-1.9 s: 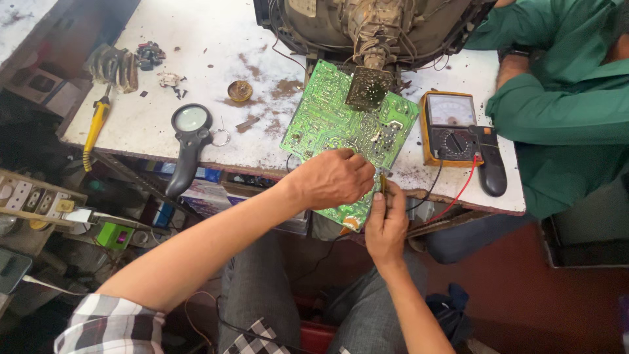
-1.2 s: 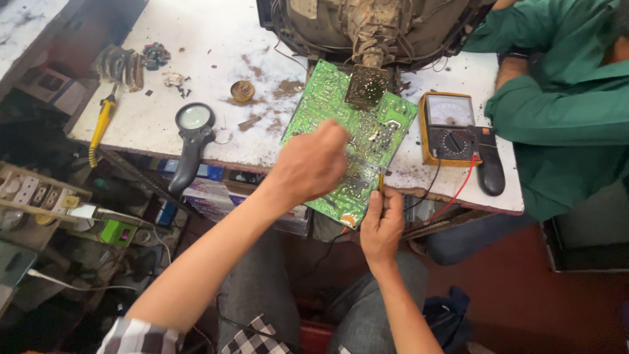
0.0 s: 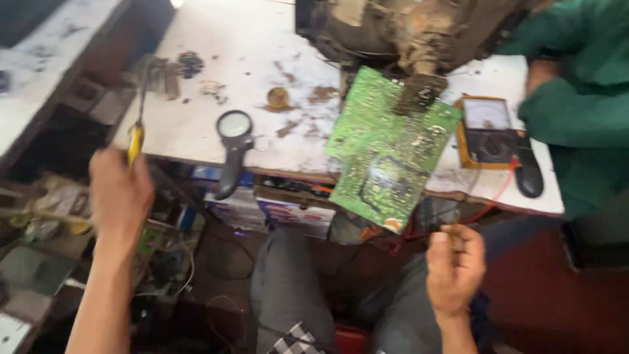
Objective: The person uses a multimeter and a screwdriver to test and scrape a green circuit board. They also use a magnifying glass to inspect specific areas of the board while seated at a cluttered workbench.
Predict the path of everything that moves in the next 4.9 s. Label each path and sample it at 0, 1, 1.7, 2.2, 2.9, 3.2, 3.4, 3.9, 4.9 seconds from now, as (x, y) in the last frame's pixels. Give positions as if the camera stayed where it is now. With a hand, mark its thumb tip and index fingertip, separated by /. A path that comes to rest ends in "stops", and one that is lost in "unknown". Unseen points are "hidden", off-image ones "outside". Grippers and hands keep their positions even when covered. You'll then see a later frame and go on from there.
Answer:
yellow soldering iron: (136, 143) (500, 300) (499, 255) (499, 251) (496, 247) (497, 248) (493, 253) (489, 256) (450, 276)
small yellow screwdriver: (454, 238) (504, 305) (507, 249) (505, 247) (499, 245) (500, 246) (497, 247) (491, 250) (451, 279)
left hand: (143, 166)/(131, 165) (404, 292)/(411, 263) (369, 232)/(368, 220) (369, 233)/(369, 222) (370, 232)/(369, 221) (372, 237)/(371, 225) (405, 267)/(400, 257) (459, 293)/(452, 291) (449, 305)/(429, 282)
right hand: (437, 237)/(443, 234) (465, 283)/(479, 274) (472, 242)/(477, 236) (471, 239)/(477, 233) (466, 237)/(474, 230) (466, 237)/(474, 231) (464, 240)/(473, 233) (462, 240)/(469, 234) (417, 265)/(444, 262)

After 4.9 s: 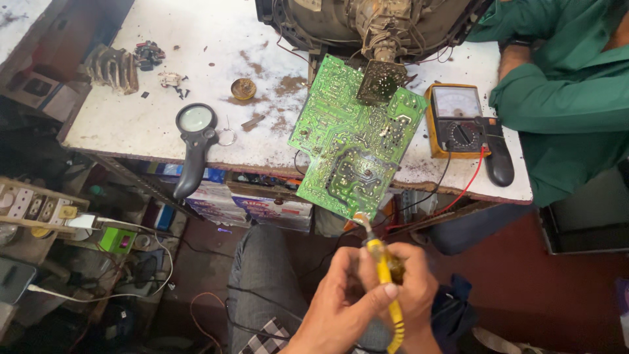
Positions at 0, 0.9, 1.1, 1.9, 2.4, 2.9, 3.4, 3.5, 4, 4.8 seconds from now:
yellow soldering iron: (381, 264) (94, 128) (108, 125) (108, 131) stops
small yellow screwdriver: (395, 265) (398, 213) (395, 212) (381, 197) (396, 202) (388, 203) (378, 203) (377, 203) (383, 201) (380, 197)
left hand: (389, 291)/(373, 270) (96, 135)/(90, 137) (117, 135)/(101, 133) (333, 182)/(300, 114) (332, 181)/(300, 113) (337, 181)/(299, 117) (337, 181)/(303, 117) stops
right hand: (363, 254)/(388, 249) (398, 228)/(404, 209) (392, 214)/(397, 201) (382, 206)/(385, 195) (392, 205)/(398, 195) (388, 205)/(391, 196) (377, 208)/(381, 198) (375, 209)/(380, 198) (384, 206)/(388, 196) (379, 204)/(383, 195)

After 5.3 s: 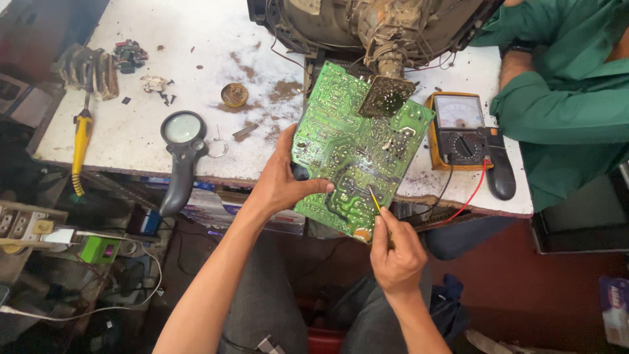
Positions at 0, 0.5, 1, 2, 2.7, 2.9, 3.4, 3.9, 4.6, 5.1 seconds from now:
yellow soldering iron: (81, 136) (81, 136) (81, 136) (81, 136) (81, 136) (81, 136) (81, 136) (81, 136) (310, 276) (491, 250)
small yellow screwdriver: (379, 210) (381, 209) (408, 202) (372, 189) (362, 192) (367, 191) (518, 194) (474, 219) (506, 233) (531, 244)
left hand: (333, 189)/(300, 123) (334, 188)/(304, 123) (334, 189)/(303, 126) (333, 189)/(299, 125) (331, 188)/(299, 125) (332, 187)/(300, 124) (329, 188)/(281, 127) (88, 160)/(50, 163) (307, 335)/(299, 317) (272, 230)/(253, 217)
right hand: (379, 217)/(384, 208) (382, 214)/(386, 207) (401, 208)/(407, 200) (370, 193)/(376, 187) (368, 201)/(380, 194) (371, 194)/(382, 185) (496, 184)/(485, 205) (455, 208)/(445, 217) (299, 323)/(304, 298) (501, 239)/(483, 230)

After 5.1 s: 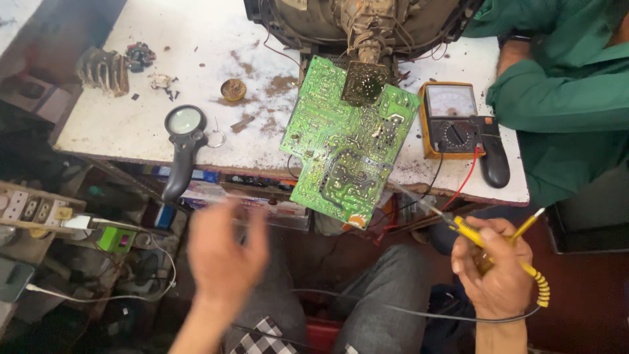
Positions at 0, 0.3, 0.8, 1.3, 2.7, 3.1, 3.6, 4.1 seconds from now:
yellow soldering iron: (476, 237) (455, 211) (452, 193) (452, 184) (448, 200) (402, 265) (344, 260) (296, 228)
small yellow screwdriver: (519, 232) (490, 202) (480, 175) (478, 166) (481, 181) (421, 266) (353, 290) (418, 284)
left hand: (260, 213)/(241, 200) (193, 173)/(149, 160) (196, 162)/(166, 155) (325, 216)/(319, 210) (346, 235)/(339, 234) (372, 252)/(365, 225) (343, 267)/(337, 232) (312, 224)/(303, 212)
right hand: (489, 228)/(471, 219) (458, 204)/(453, 206) (454, 183)/(455, 188) (454, 173)/(455, 178) (451, 188)/(451, 194) (397, 244)/(409, 251) (309, 291)/(349, 258) (389, 269)/(402, 255)

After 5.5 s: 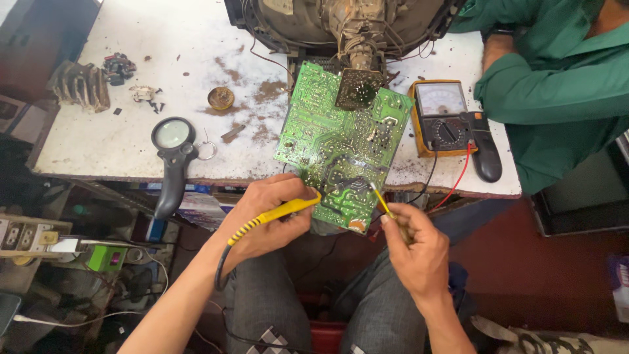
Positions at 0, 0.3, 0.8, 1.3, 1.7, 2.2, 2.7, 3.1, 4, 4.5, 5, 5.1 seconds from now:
yellow soldering iron: (292, 206) (292, 206) (290, 206) (290, 206) (287, 205) (287, 204) (287, 205) (283, 207) (280, 204) (279, 196) (278, 178) (280, 179)
small yellow screwdriver: (389, 213) (379, 209) (376, 206) (371, 203) (370, 202) (380, 199) (386, 200) (390, 199) (380, 198) (382, 202) (372, 199) (370, 199)
left hand: (308, 210)/(311, 196) (307, 212)/(311, 198) (306, 213)/(311, 198) (306, 212)/(310, 198) (304, 210)/(306, 197) (303, 209)/(307, 196) (303, 210)/(306, 197) (301, 211)/(300, 199) (298, 208)/(290, 197) (298, 197)/(291, 184) (293, 178)/(289, 168) (293, 180)/(289, 169)
right hand: (387, 219)/(392, 202) (374, 212)/(378, 198) (375, 206)/(377, 197) (376, 205)/(369, 208) (373, 205)/(367, 204) (387, 198)/(380, 214) (392, 191)/(386, 205) (387, 200)/(390, 191) (384, 198)/(383, 196) (382, 201)/(385, 196) (369, 206)/(374, 206) (367, 207)/(372, 206)

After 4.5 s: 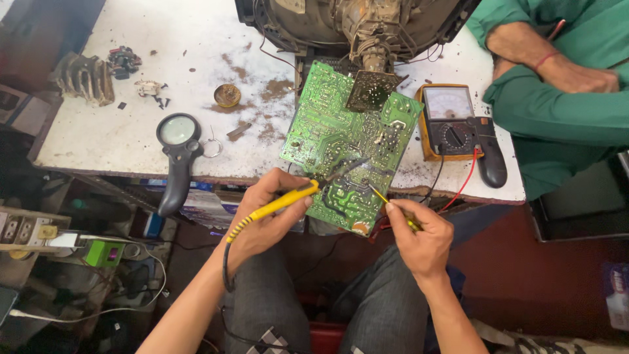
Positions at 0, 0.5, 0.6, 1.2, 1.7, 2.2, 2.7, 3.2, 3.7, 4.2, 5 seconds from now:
yellow soldering iron: (290, 198) (288, 178) (290, 179) (290, 200) (230, 207) (68, 173) (95, 143) stops
small yellow screwdriver: (392, 206) (382, 203) (380, 203) (391, 206) (393, 220) (410, 231) (397, 237) (330, 280) (329, 292) (340, 307) (384, 203)
left hand: (308, 199)/(302, 186) (303, 180)/(299, 169) (302, 181)/(299, 170) (304, 200)/(300, 186) (247, 196)/(239, 184) (86, 177)/(80, 156) (75, 154)/(97, 118) (312, 275)/(310, 259) (312, 286)/(314, 286) (319, 305)/(316, 305) (335, 242)/(321, 218)
right hand: (392, 206)/(395, 200) (379, 210)/(385, 210) (376, 211)/(382, 211) (385, 209)/(393, 207) (390, 222)/(399, 214) (404, 228)/(410, 224) (392, 236)/(402, 226) (337, 289)/(339, 274) (334, 306)/(334, 291) (349, 320)/(350, 305) (384, 209)/(386, 198)

